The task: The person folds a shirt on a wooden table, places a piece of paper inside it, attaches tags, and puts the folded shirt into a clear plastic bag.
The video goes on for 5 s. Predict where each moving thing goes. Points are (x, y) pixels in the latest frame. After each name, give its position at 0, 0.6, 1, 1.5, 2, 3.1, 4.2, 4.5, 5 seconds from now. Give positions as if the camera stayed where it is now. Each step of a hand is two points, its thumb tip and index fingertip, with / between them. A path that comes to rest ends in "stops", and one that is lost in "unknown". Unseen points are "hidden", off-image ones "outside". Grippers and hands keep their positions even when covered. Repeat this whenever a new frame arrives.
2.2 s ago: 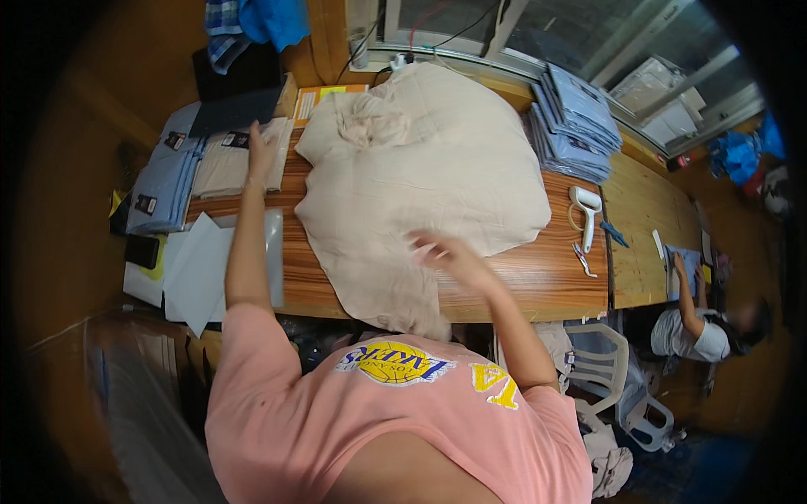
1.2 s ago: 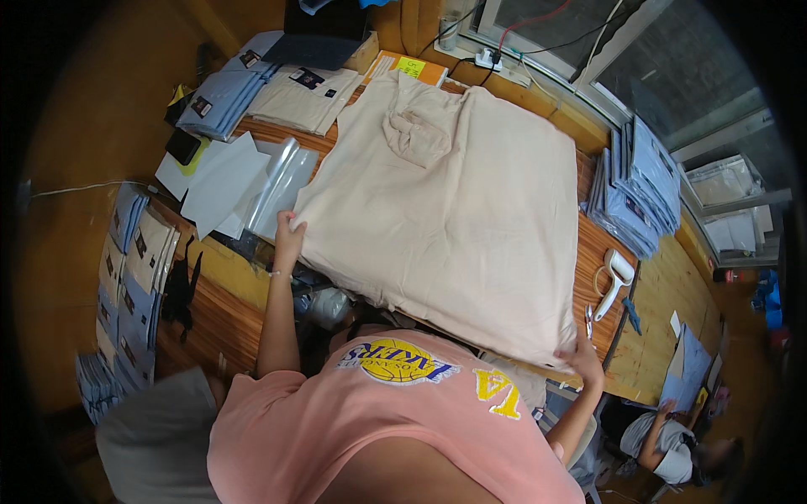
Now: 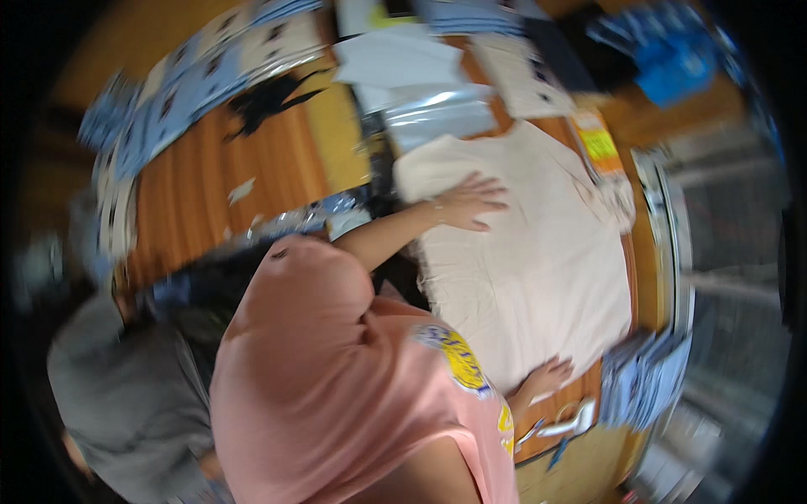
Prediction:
sheet of thin white paper: (397, 63) (397, 63) (397, 63) (397, 63) (397, 63) (397, 63) (541, 161) (577, 249) (527, 267)
left hand: (486, 227)/(506, 207) (514, 204)/(519, 184) (515, 190)/(517, 169) (472, 178)/(472, 160) (534, 156)/(545, 154) (464, 146)/(478, 129) (480, 173)/(476, 174) (505, 238)/(502, 237) (456, 164)/(467, 148)

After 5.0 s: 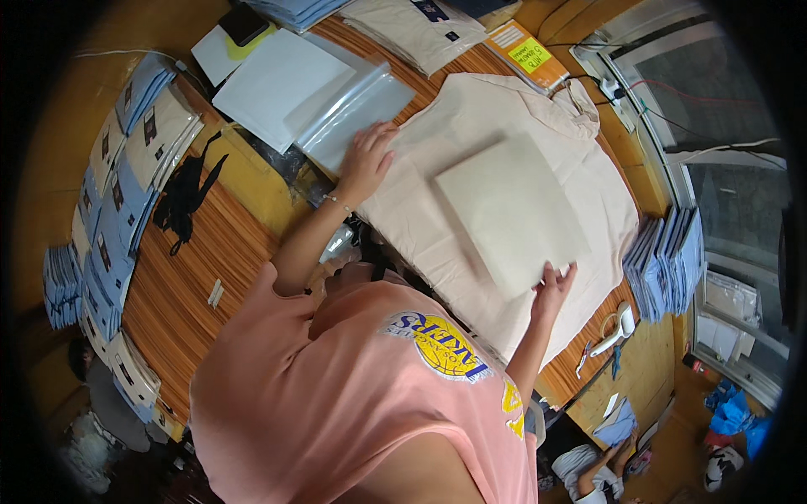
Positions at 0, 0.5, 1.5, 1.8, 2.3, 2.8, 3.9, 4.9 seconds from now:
cream long-sleeved shirt: (502, 214) (502, 214) (502, 214) (502, 214) (502, 214) (497, 220) (520, 211) (531, 223)
sheet of thin white paper: (512, 214) (469, 167) (461, 165) (461, 163) (459, 163) (428, 141) stops
left hand: (393, 155)/(396, 132) (423, 190)/(431, 155) (423, 193)/(433, 168) (421, 192)/(432, 166) (421, 191)/(427, 167) (375, 264)/(376, 270) (477, 171)/(469, 147) (506, 174)/(510, 170)
right hand: (548, 264)/(569, 259) (509, 201)/(531, 191) (502, 200)/(512, 184) (499, 200)/(513, 184) (498, 203)/(512, 184) (481, 370)/(479, 366) (589, 340)/(589, 330) (598, 308)/(596, 308)

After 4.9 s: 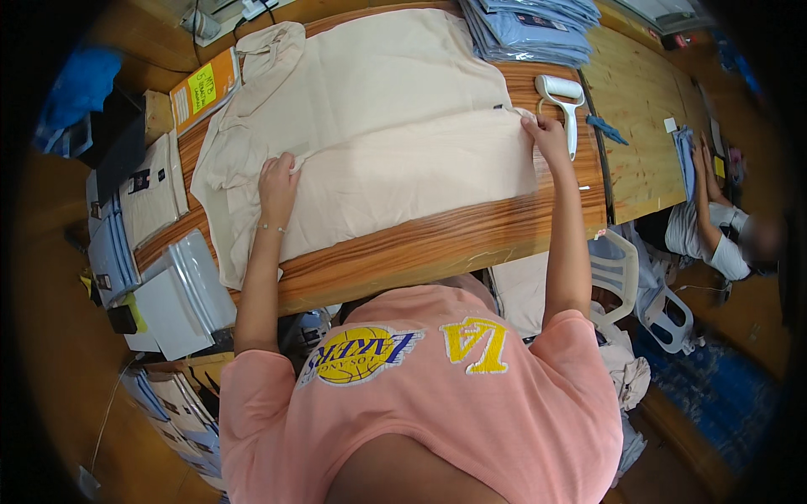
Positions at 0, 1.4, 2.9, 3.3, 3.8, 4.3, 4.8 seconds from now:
cream long-sleeved shirt: (378, 145) (329, 183) (328, 188) (354, 182) (357, 176) (367, 166) (372, 201)
left hand: (297, 168)/(292, 165) (236, 234)/(235, 231) (243, 247)/(275, 231) (240, 265)/(253, 254) (188, 258)/(160, 260) (241, 98)/(235, 101) (229, 267)/(241, 260)
right hand: (524, 119)/(525, 119) (259, 180)/(260, 170) (443, 184)/(432, 177) (473, 210)/(468, 197) (488, 154)/(483, 143) (459, 39)/(457, 35) (549, 194)/(546, 186)

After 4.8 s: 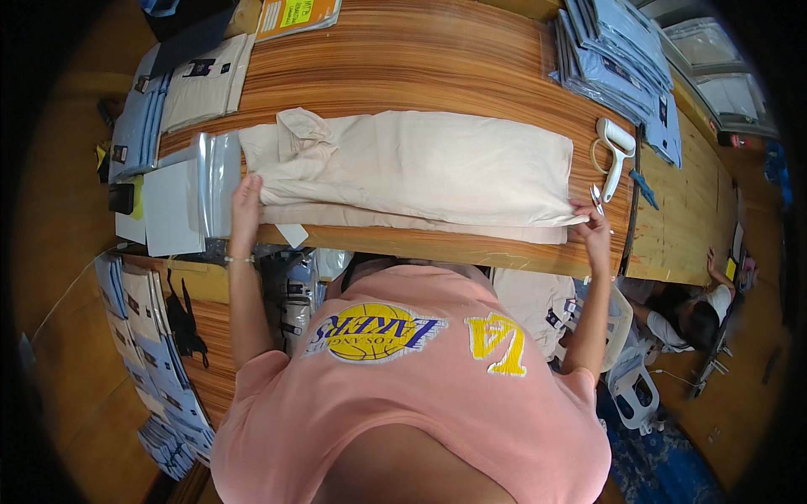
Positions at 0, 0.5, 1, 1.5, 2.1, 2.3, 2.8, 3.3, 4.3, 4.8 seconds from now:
cream long-sleeved shirt: (414, 170) (414, 175) (418, 179) (420, 180) (421, 183) (412, 182) (391, 179) (375, 182) (388, 195) (394, 183)
left hand: (258, 174)/(271, 173) (252, 182)/(263, 185) (262, 184)/(266, 183) (382, 204)/(385, 185) (379, 206)/(381, 185) (374, 196)/(374, 179) (258, 149)/(266, 144) (355, 159)/(358, 171) (275, 185)/(280, 176) (266, 166)/(267, 153)
right hand: (577, 222)/(576, 213) (569, 224)/(568, 221) (566, 214)/(571, 212) (563, 166)/(570, 164) (536, 216)/(537, 200) (545, 206)/(547, 196) (311, 128)/(302, 127) (286, 199)/(299, 193) (409, 223)/(414, 197) (525, 167)/(525, 160)

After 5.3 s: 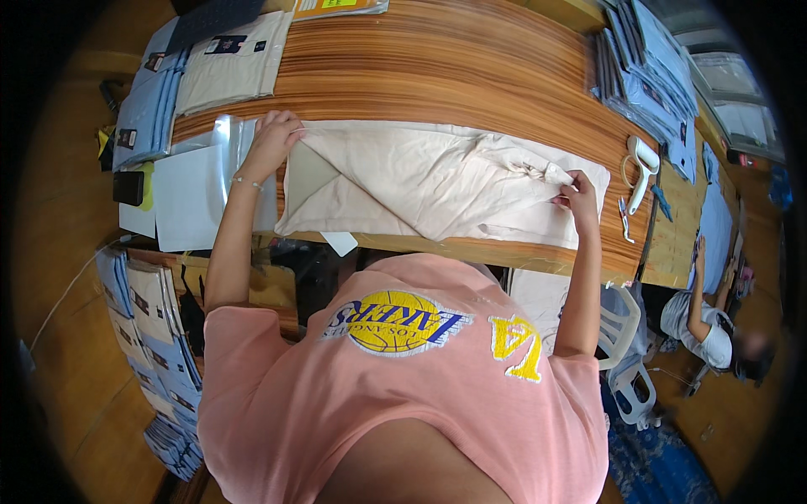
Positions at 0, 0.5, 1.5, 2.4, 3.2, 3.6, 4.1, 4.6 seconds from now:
cream long-sleeved shirt: (435, 180) (434, 179) (453, 179) (461, 179) (460, 179) (459, 178) (461, 185) (434, 179)
left hand: (301, 133)/(300, 127) (282, 126)/(281, 125) (511, 186)/(524, 172) (519, 180)/(527, 164) (529, 200)/(539, 169) (527, 199)/(536, 173) (488, 159)/(517, 171) (488, 191)/(479, 162)
right hand: (564, 185)/(563, 174) (557, 175)/(561, 174) (596, 200)/(595, 196) (587, 206)/(598, 200) (579, 209)/(588, 208) (574, 212)/(580, 203) (568, 220)/(568, 171) (541, 198)/(542, 180)

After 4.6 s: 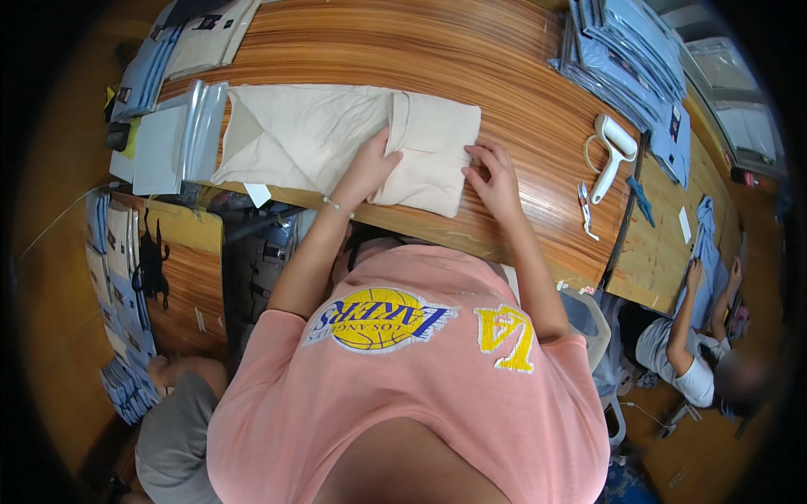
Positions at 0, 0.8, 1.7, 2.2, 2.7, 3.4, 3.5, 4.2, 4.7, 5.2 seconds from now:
cream long-sleeved shirt: (353, 142) (336, 142) (425, 137) (431, 138) (430, 139) (433, 131) (434, 131) (428, 130) (430, 147) (428, 152)
left hand: (403, 155)/(399, 126) (431, 199)/(431, 160) (358, 106)/(357, 94) (371, 89)/(374, 88) (367, 80)/(371, 85) (377, 171)/(365, 172) (380, 183)/(368, 183) (383, 187)/(376, 188) (376, 204)/(365, 197) (386, 93)/(374, 90)
right hand: (468, 169)/(470, 149) (456, 126)/(428, 126) (464, 95)/(471, 93) (469, 77)/(466, 76) (476, 82)/(465, 73) (495, 140)/(502, 133) (494, 157)/(499, 151) (482, 183)/(485, 170) (484, 199)/(488, 184) (477, 95)/(486, 99)

